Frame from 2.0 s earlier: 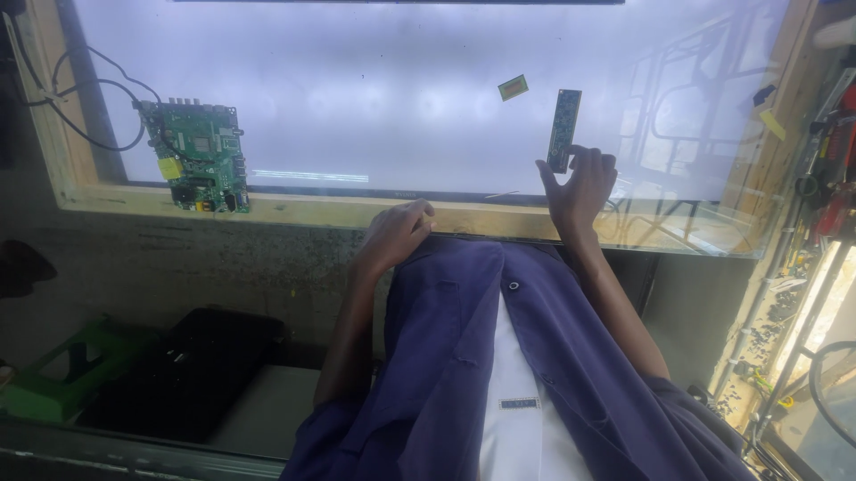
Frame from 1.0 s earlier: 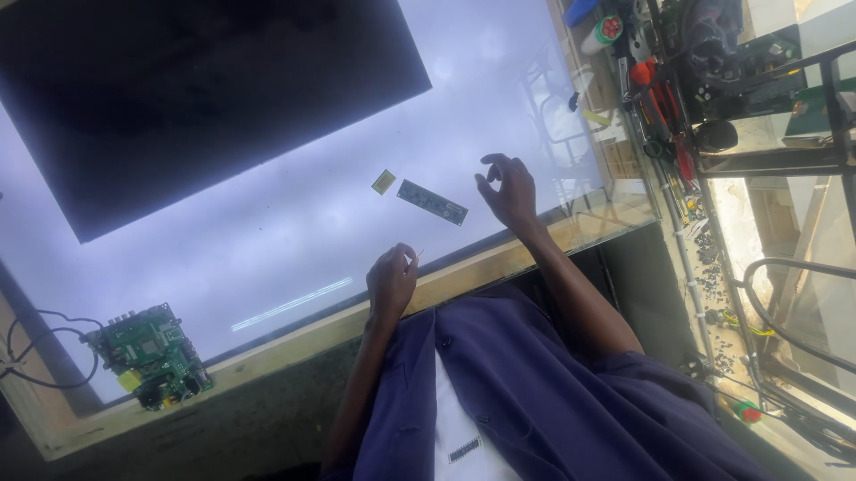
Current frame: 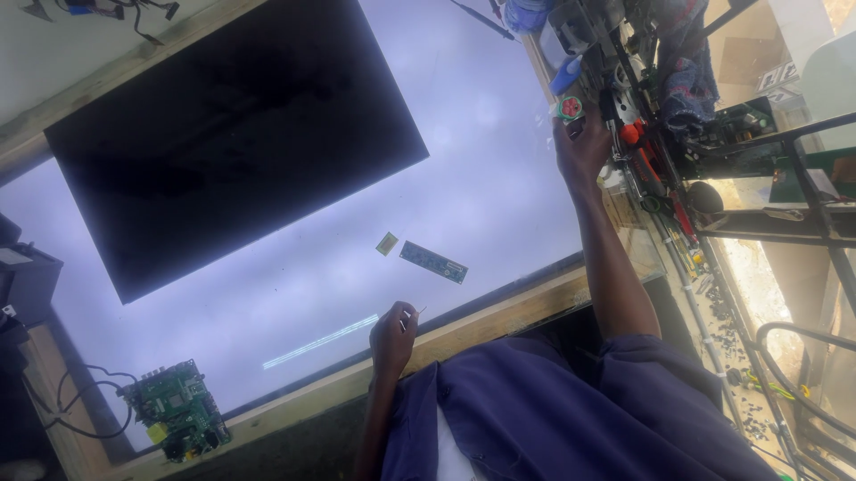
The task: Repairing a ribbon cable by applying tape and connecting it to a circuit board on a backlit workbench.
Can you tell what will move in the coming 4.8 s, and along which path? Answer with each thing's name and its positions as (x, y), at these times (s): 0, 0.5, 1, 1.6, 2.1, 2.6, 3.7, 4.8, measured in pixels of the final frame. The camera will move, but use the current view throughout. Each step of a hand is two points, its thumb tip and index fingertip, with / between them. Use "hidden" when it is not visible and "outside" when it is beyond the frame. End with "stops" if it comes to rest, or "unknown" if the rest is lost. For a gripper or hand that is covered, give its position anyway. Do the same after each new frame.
clear plastic box with hinged lid: (578, 27) (578, 27) (585, 19) outside (410, 284) (404, 303) (412, 299) (427, 291)
left hand: (414, 316)/(413, 316) (413, 315)/(413, 317) (413, 314)/(412, 315) (400, 305)/(398, 306) (343, 271)/(376, 228) (339, 291)/(369, 249) (349, 292)/(380, 266) (378, 281)/(399, 257)
right hand: (559, 116)/(571, 109) (607, 79)/(596, 75) (596, 59)/(574, 56) (611, 66)/(586, 43) (438, 328)/(425, 325) (405, 344)/(392, 350) (443, 332)/(450, 318) (429, 281)/(423, 287)

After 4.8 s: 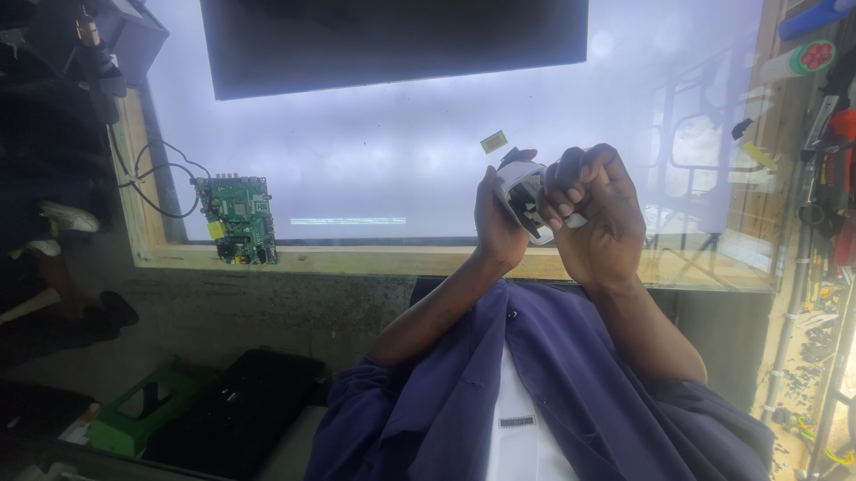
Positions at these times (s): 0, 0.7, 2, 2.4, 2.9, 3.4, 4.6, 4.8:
clear plastic box with hinged lid: (535, 198) (553, 198) (532, 182) (539, 186) (533, 181) (554, 172) outside outside
left hand: (490, 167)/(520, 150) (499, 164)/(540, 146) (474, 155)/(509, 132) (481, 159)/(518, 136) (480, 158)/(514, 135) (497, 154)/(529, 136) (467, 179)/(485, 176) (466, 179)/(483, 175)
right hand: (599, 172)/(590, 176) (579, 208)/(578, 200) (576, 230)/(579, 229) (550, 201)/(551, 196) (539, 208)/(534, 174) (591, 177)/(583, 183) (764, 11)/outside (726, 23)/outside

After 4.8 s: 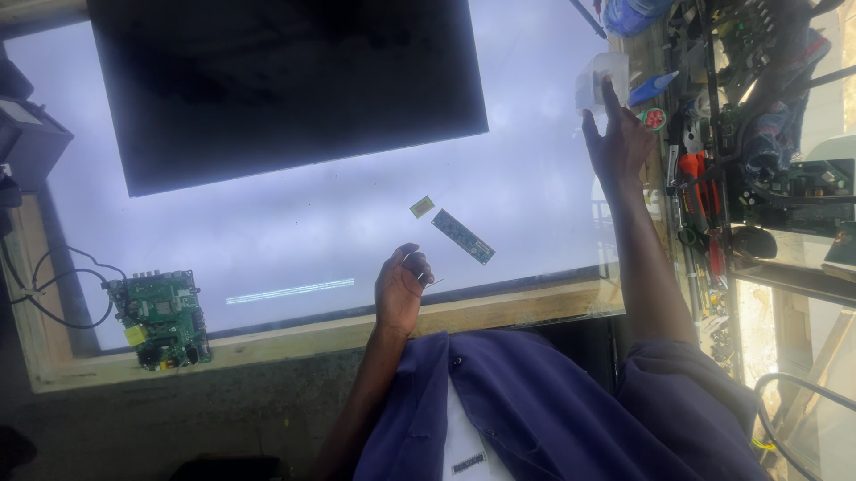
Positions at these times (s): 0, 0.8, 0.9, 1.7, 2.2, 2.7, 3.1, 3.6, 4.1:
thin stick-like tool: (435, 282) (435, 282) (435, 282) (431, 285) (456, 298) hidden hidden hidden hidden
small white piece of tape: hidden hidden hidden hidden (481, 271) (455, 276) (462, 282) (465, 286) (456, 290)
left hand: (400, 253)/(415, 247) (402, 274)/(409, 268) (401, 282)/(406, 274) (425, 292)/(418, 280) (453, 301)/(450, 296) (464, 290)/(463, 278) (463, 287)/(458, 281) (462, 283)/(458, 281) (450, 286)/(456, 287)
right hand: (587, 106)/(605, 77) (590, 88)/(601, 73) (509, 171)/(521, 170) (480, 264)/(495, 251) (519, 261)/(481, 252) (492, 264)/(447, 262) (487, 270)/(447, 262) (472, 289)/(472, 256) (455, 293)/(454, 283)

